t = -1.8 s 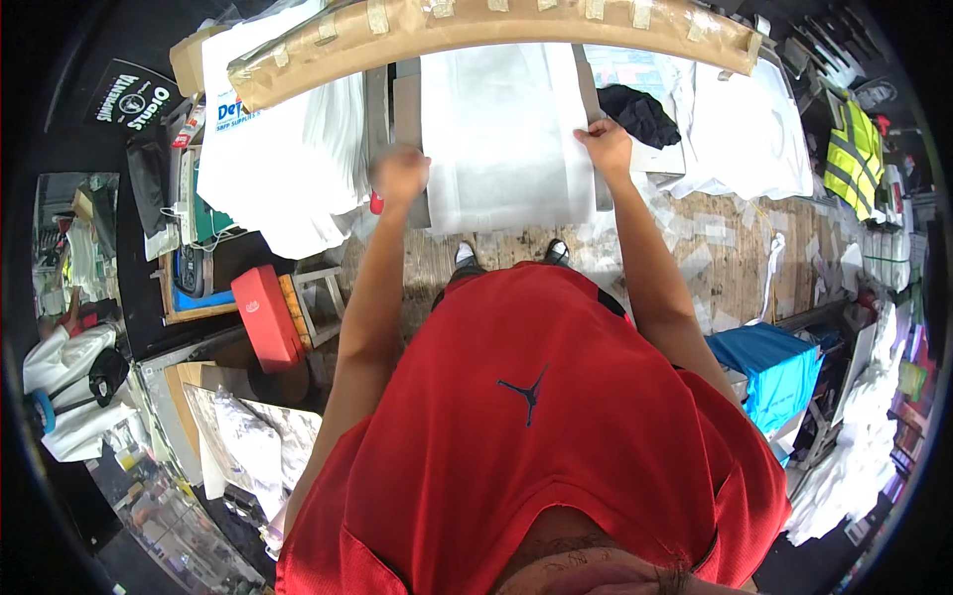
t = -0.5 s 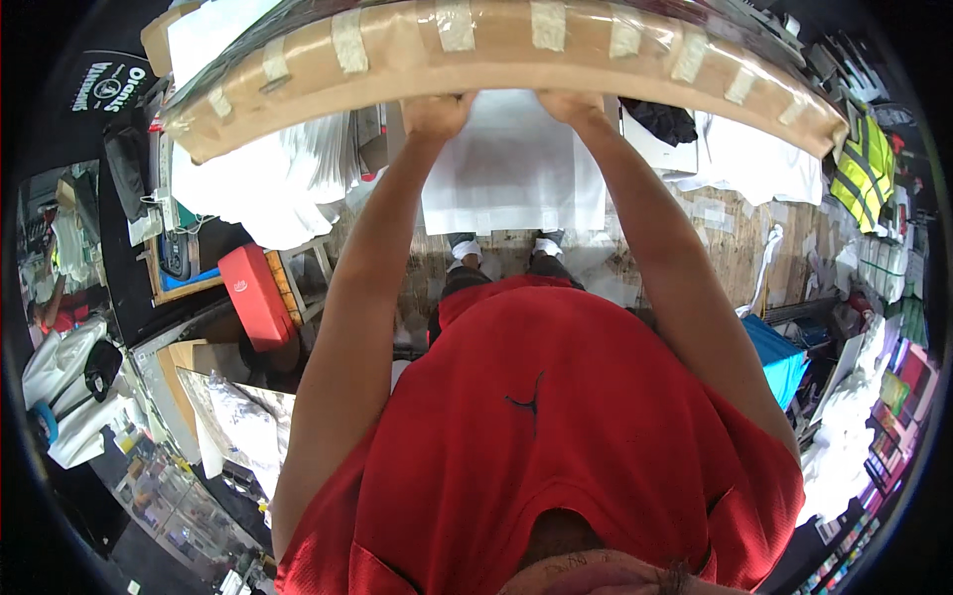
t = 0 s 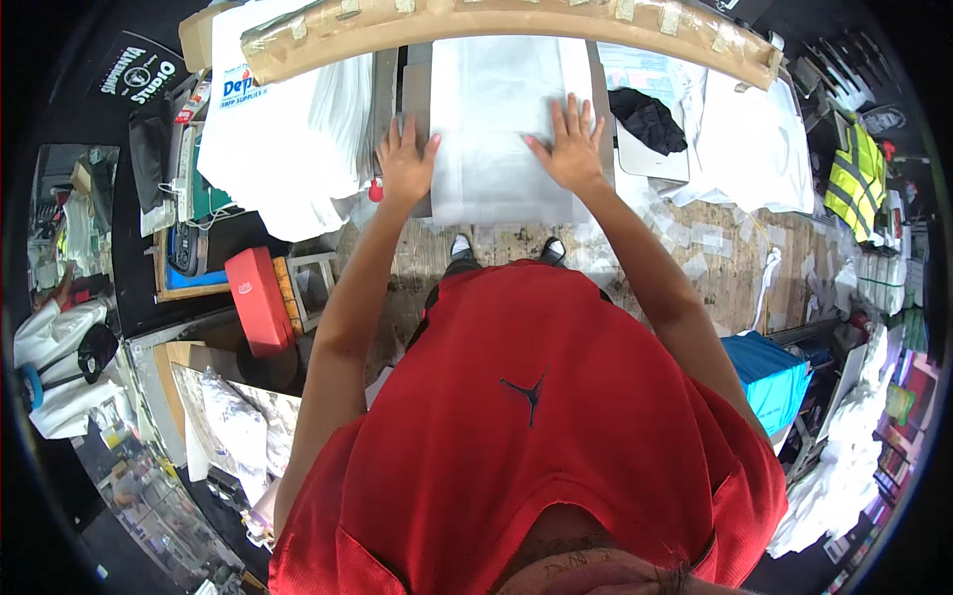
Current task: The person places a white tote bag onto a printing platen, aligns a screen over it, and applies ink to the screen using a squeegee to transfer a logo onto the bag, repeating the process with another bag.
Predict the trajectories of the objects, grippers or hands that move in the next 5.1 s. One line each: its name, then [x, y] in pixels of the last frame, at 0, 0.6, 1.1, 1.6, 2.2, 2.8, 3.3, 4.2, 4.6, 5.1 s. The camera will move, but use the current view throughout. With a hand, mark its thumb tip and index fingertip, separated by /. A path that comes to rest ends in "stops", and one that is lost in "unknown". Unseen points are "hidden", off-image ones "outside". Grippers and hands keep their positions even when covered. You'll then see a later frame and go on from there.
white tote bag: [509, 128] [525, 156] stops
red heat press lid with wrapped handle: [509, 15] [360, 22] [562, 89] [585, 77] [599, 76] [588, 77] [577, 70] [535, 48] stops
translucent logo transfer film: [637, 68] [637, 68] [637, 68] [637, 68] [619, 82] [623, 76] [692, 81] [447, 45] [466, 58] [569, 117]
left hand: [436, 139]/[411, 118] outside [563, 154]/[527, 155] [534, 168]/[511, 174] [511, 180]/[497, 187] [509, 181]/[499, 184] [519, 179]/[507, 182] [376, 61]/[361, 25] [301, 137]/[322, 114] [374, 164]/[387, 130]
right hand: [531, 141]/[559, 104] [666, 119]/[670, 49] [581, 175]/[595, 176] [636, 111]/[631, 107] [648, 97]/[660, 101] [658, 89]/[670, 88] [699, 91]/[697, 83] [599, 72]/[601, 49] [703, 88]/[702, 57] [742, 178]/[749, 149]

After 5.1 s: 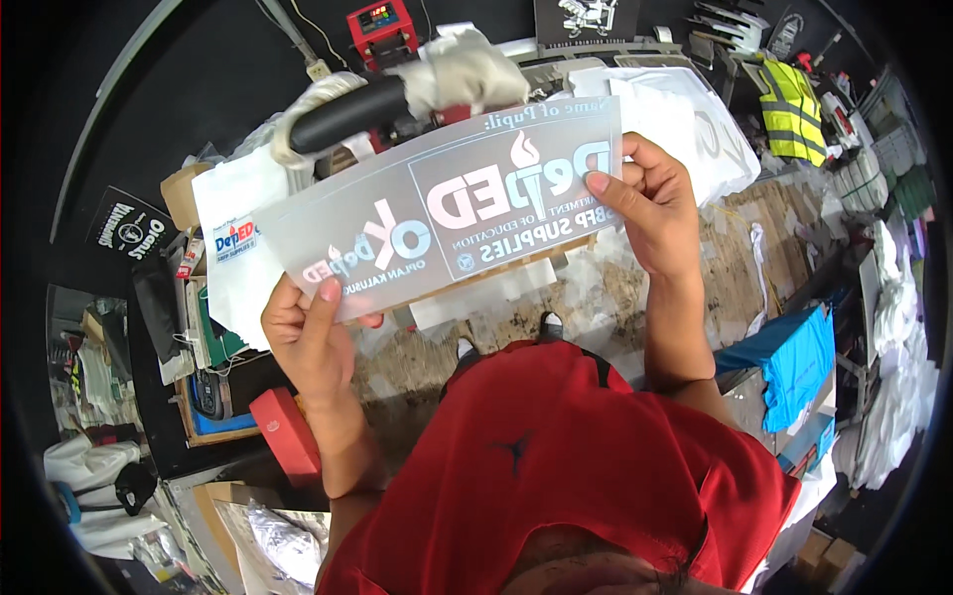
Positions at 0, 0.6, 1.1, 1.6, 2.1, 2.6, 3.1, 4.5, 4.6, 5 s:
red heat press lid with wrapped handle: [432, 104] [432, 104] [432, 104] [432, 104] [432, 104] [432, 104] [432, 104] [419, 140] stops
translucent logo transfer film: [447, 208] [497, 319] [478, 283] [455, 206] stops
left hand: [329, 282]/[332, 259] [413, 345]/[433, 330] [433, 305]/[433, 297] [406, 226]/[408, 216] [452, 244]/[439, 224] [495, 254]/[464, 222] stops
right hand: [594, 182]/[589, 156] [582, 283]/[563, 277] [530, 263]/[529, 257] [504, 188]/[504, 181] [505, 193]/[506, 183] [505, 194]/[507, 186] [514, 192]/[514, 185] [537, 206]/[542, 208] stops

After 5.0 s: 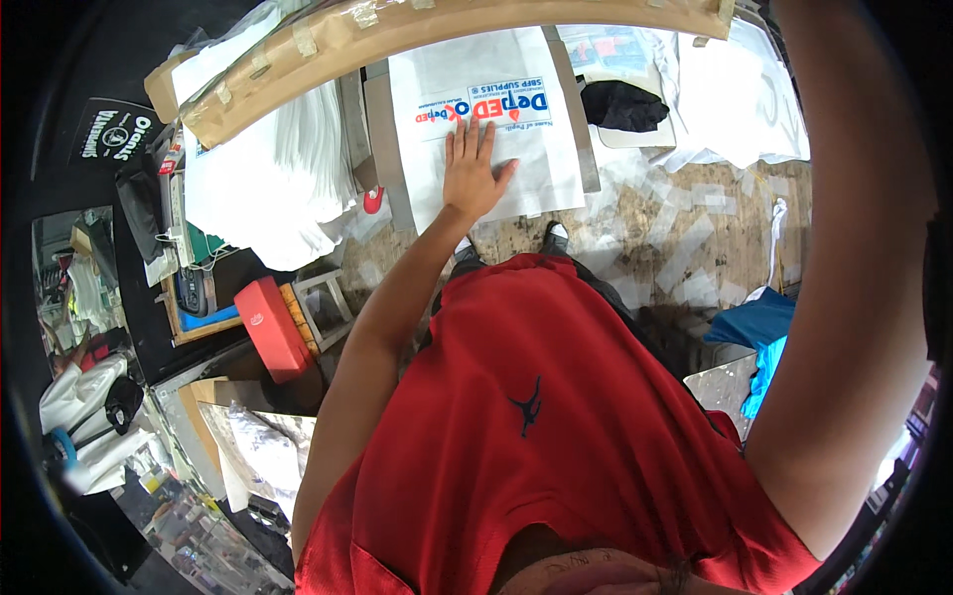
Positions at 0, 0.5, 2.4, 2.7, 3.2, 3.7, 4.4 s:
red heat press lid with wrapped handle: [447, 15] [453, 15] [484, 95] [493, 91] [544, 130] [534, 113] [536, 118]
right hand: [578, 117]/[580, 120] [561, 134]/[561, 132] [460, 199]/[466, 179] [465, 174]/[470, 160] [565, 216]/[572, 210] [555, 364]/[527, 361] [551, 359]/[524, 358]

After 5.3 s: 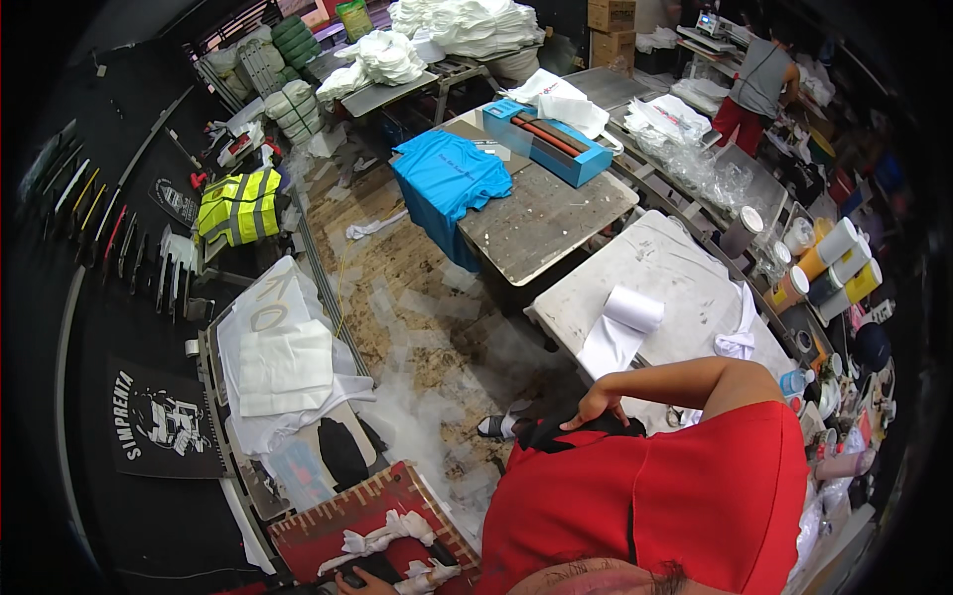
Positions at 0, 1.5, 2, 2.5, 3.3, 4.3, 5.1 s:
red heat press lid with wrapped handle: [372, 541] [375, 542] [374, 544] [382, 562] [381, 560] [356, 575] [356, 575]
black cloth: [343, 452] [343, 452] [343, 452] [343, 452] [343, 452] [343, 452] [394, 438]
left hand: [353, 566]/[337, 572] [355, 566]/[338, 571] [355, 567]/[340, 574] [358, 571]/[339, 575] [351, 581]/[366, 587] outside/[468, 591] [458, 478]/[445, 470]
right hand: [559, 430]/[576, 438] [562, 426]/[580, 437] [560, 428]/[580, 438] [556, 428]/[583, 431] [450, 565]/[438, 548] [327, 482]/[308, 490] [389, 427]/[390, 436]

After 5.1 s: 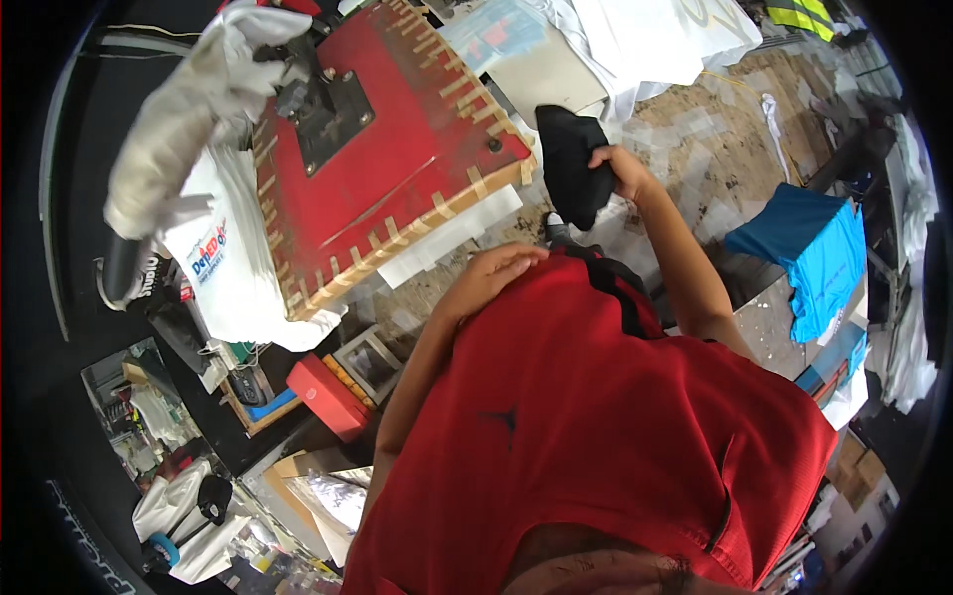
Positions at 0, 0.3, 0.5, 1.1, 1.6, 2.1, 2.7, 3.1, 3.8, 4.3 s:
black cloth: [573, 164] [564, 236] [541, 227] [492, 217] [416, 164] [432, 139] [452, 110] [351, 190] [445, 109] [336, 201]
left hand: [530, 267]/[541, 248] [563, 246]/[554, 188] [545, 230]/[524, 206] [473, 201]/[496, 196] [423, 254]/[421, 250] [446, 258]/[427, 243] [444, 260]/[423, 241] stops
right hand: [590, 160]/[575, 157] [553, 209]/[546, 206] [544, 240]/[550, 174] [488, 228]/[489, 192] [411, 160]/[403, 144] [339, 185]/[333, 174] [444, 108]/[445, 103] [349, 185]/[348, 179] [442, 106]/[442, 100] [338, 193]/[338, 186]

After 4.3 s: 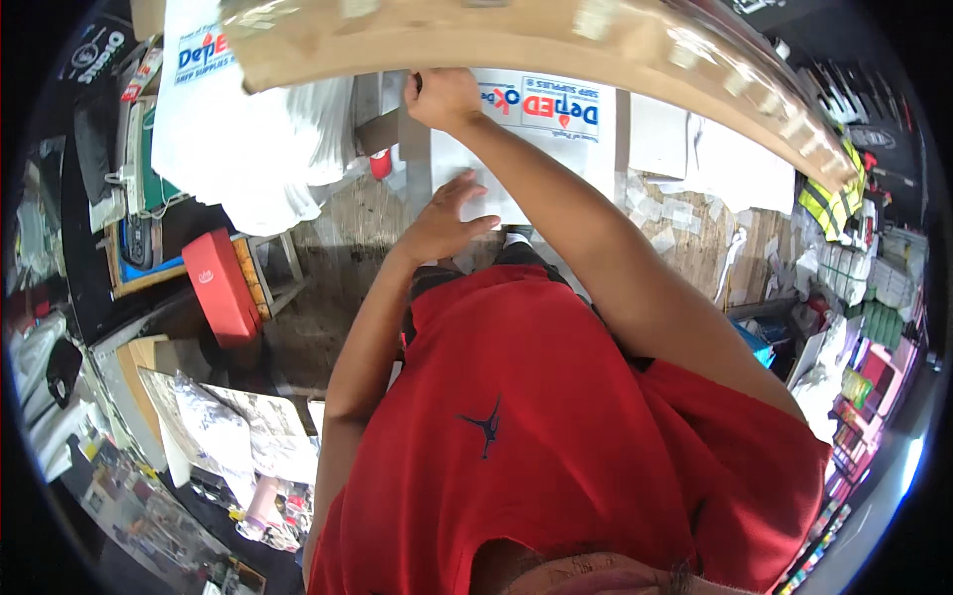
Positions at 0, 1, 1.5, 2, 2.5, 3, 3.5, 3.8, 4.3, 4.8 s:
white tote bag: [543, 146] [543, 146] [543, 146] [543, 146] [543, 146] [543, 146] [539, 131] [507, 142] [311, 337] [195, 351]
translucent logo transfer film: [533, 104] [533, 104] [545, 104] [620, 99] hidden hidden hidden hidden hidden hidden
black cloth: [417, 85] [477, 43] [487, 77] [652, 143] [622, 271] [650, 133] stops
left hand: [492, 224]/[481, 193] [455, 148]/[432, 119] [452, 149]/[444, 121] [472, 140]/[450, 112] [501, 118]/[460, 74] [493, 122]/[457, 79] [426, 217]/[393, 218] [421, 212]/[419, 203] [261, 346]/[251, 316] [148, 442]/[129, 416]
right hand: [418, 78]/[422, 71] [443, 61]/[443, 45] [468, 108]/[470, 95] [669, 120]/[665, 119] [615, 248]/[612, 248] [657, 119]/[669, 114] [573, 197]/[585, 192] [503, 262]/[523, 242] [328, 277]/[295, 261] [170, 286]/[169, 279]

